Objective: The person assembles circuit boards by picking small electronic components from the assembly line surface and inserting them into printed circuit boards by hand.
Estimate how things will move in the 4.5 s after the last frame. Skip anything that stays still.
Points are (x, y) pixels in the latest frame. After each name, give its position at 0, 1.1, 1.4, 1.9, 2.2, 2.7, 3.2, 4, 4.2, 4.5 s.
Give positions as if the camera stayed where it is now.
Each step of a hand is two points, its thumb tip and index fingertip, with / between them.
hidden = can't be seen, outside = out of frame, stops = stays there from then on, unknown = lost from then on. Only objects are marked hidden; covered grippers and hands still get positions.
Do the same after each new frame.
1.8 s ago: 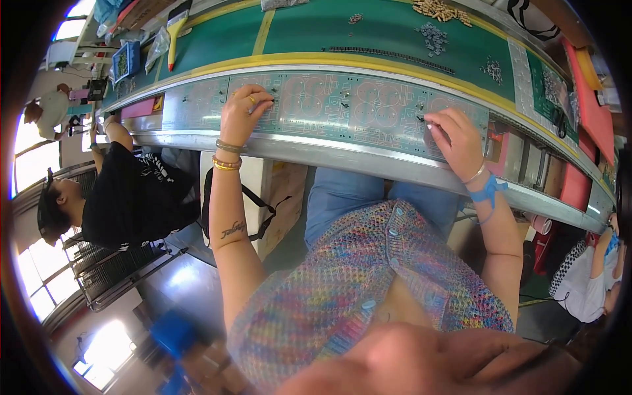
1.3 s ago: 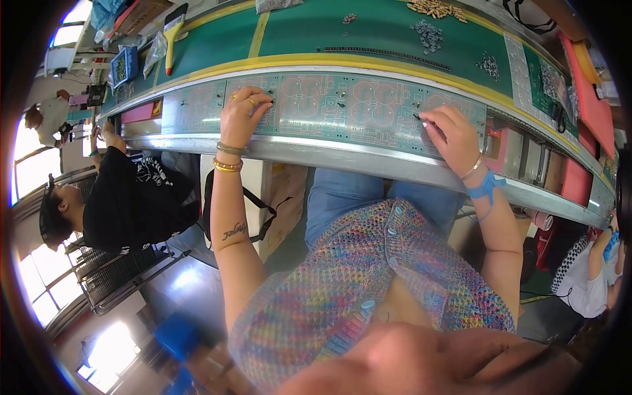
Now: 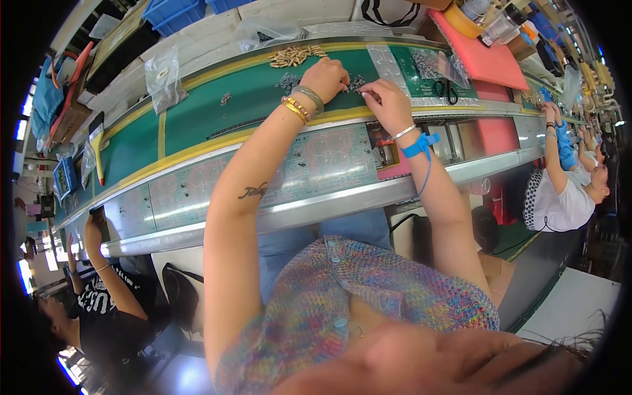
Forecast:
left hand: (346, 87)/(347, 82) (213, 192)/(213, 185) (229, 192)/(229, 186) (242, 190)/(240, 187) (242, 189)/(239, 186) (242, 190)/(241, 185) (242, 192)/(240, 186) (235, 196)/(233, 190) stops
right hand: (367, 96)/(366, 92) (351, 109)/(350, 106) (353, 113)/(349, 108) (353, 113)/(350, 108) (352, 112)/(349, 108) (353, 113)/(347, 108) (374, 146)/(371, 142) (379, 161)/(380, 155) stops

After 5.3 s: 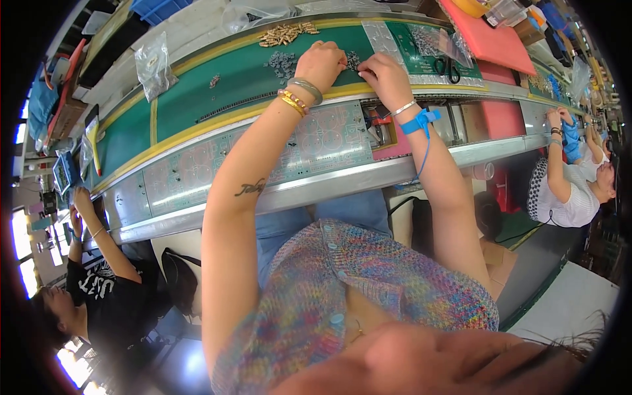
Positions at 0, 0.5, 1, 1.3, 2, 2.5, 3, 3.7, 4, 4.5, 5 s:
left hand: (340, 67)/(339, 65) (353, 65)/(350, 63) (352, 65)/(351, 64) (344, 73)/(349, 70) (199, 171)/(198, 167) (180, 206)/(178, 202) (184, 197)/(182, 193) (186, 190)/(184, 187) (186, 192)/(184, 187) (220, 181)/(217, 176) (301, 169)/(304, 161)
right hand: (362, 74)/(362, 70) (373, 72)/(374, 68) (370, 72)/(370, 66) (369, 72)/(370, 69) (374, 71)/(375, 69) (348, 90)/(345, 87) (339, 102)/(335, 97) (335, 106)/(332, 100) (334, 107)/(329, 101) (309, 141)/(310, 127) (310, 164)/(319, 145)

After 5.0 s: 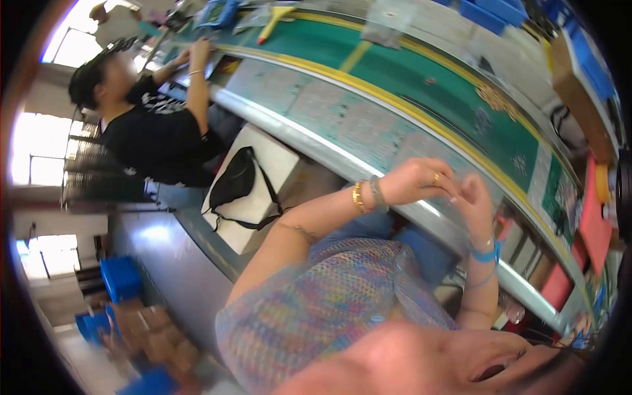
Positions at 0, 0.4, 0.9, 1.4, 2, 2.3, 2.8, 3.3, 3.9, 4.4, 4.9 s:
left hand: (447, 196)/(456, 194) (418, 179)/(423, 174) (374, 156)/(378, 151) (412, 174)/(414, 169) (436, 188)/(439, 185) (437, 187)/(440, 185) (439, 183)/(441, 180) (464, 124)/(466, 119) (472, 124)/(472, 120) (429, 155)/(435, 153) (401, 162)/(407, 158)
right hand: (450, 198)/(465, 192) (467, 192)/(473, 185) (501, 178)/(496, 175) (500, 180)/(495, 175) (497, 180)/(492, 173) (497, 179)/(491, 172) (492, 180)/(489, 173) (475, 131)/(475, 127) (504, 184)/(504, 180) (489, 219)/(493, 217) (499, 181)/(502, 176)

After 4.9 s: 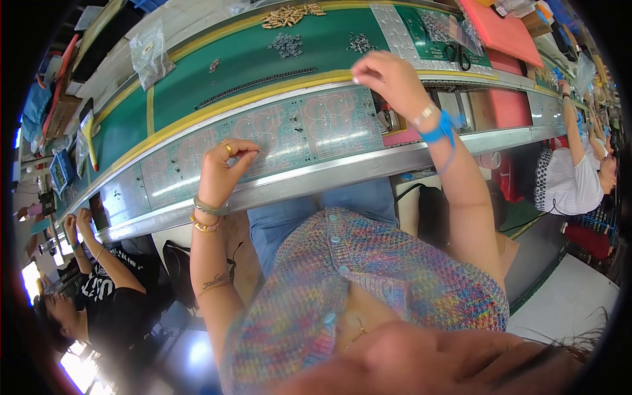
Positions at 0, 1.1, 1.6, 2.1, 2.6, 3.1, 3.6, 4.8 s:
left hand: (252, 158)/(255, 150) (230, 156)/(229, 152) (238, 125)/(236, 122) (285, 52)/(281, 47) (288, 50)/(285, 45) (189, 144)/(187, 137) (182, 177)/(179, 173) (181, 174)/(179, 170)
right hand: (356, 82)/(356, 75) (319, 76)/(315, 69) (333, 118)/(331, 112) (318, 133)/(317, 128) (316, 131)/(314, 126) (317, 133)/(315, 128) (316, 118)/(316, 112) (319, 117)/(321, 113)

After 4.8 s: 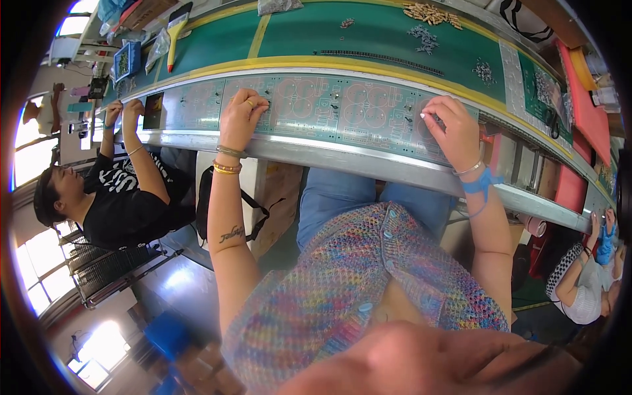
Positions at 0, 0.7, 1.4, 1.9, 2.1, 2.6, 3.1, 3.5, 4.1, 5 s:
green printed circuit board: (280, 104) (280, 104) (280, 104) (280, 104) (280, 104) (280, 104) (280, 104) (280, 104) (298, 96) (271, 97)
left hand: (265, 108)/(265, 103) (335, 40)/(332, 36) (330, 28)/(330, 25) (339, 40)/(339, 37) (366, 97)/(369, 92) (435, 157)/(441, 156) (439, 154)/(443, 152) (441, 156)/(446, 156) (320, 104)/(318, 79) (293, 121)/(277, 100)
right hand: (428, 117)/(432, 115) (425, 118)/(430, 115) (439, 28)/(432, 24) (430, 20)/(426, 17) (444, 36)/(444, 30) (480, 105)/(481, 97) (476, 99)/(480, 94) (477, 101)/(479, 94) (448, 152)/(450, 148) (454, 139)/(453, 134)

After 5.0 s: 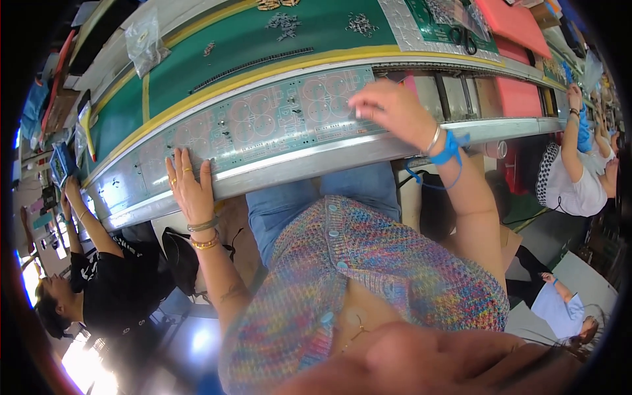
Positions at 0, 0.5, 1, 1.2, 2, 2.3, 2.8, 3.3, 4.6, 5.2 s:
green printed circuit board: (180, 148) (202, 142) (202, 142) (202, 142) (202, 142) (202, 142) (202, 142) (202, 142) (189, 148) (195, 144)
green printed circuit board: (298, 111) (322, 109) stops
left hand: (205, 162)/(184, 150) (194, 131)/(186, 124) (213, 63)/(212, 62) (207, 60)/(205, 58) (196, 130)/(197, 126) (213, 155)/(216, 149) (280, 151)/(284, 146) (305, 146)/(306, 141) (181, 173)/(165, 166) (187, 172)/(170, 165)
right hand: (359, 108)/(356, 102) outside (307, 2)/(301, 0) (301, 5)/(303, 4) (311, 70)/(306, 70) (323, 72)/(315, 69) (331, 71)/(325, 67) (328, 70)/(323, 67) (310, 140)/(309, 135) (312, 144)/(307, 143)

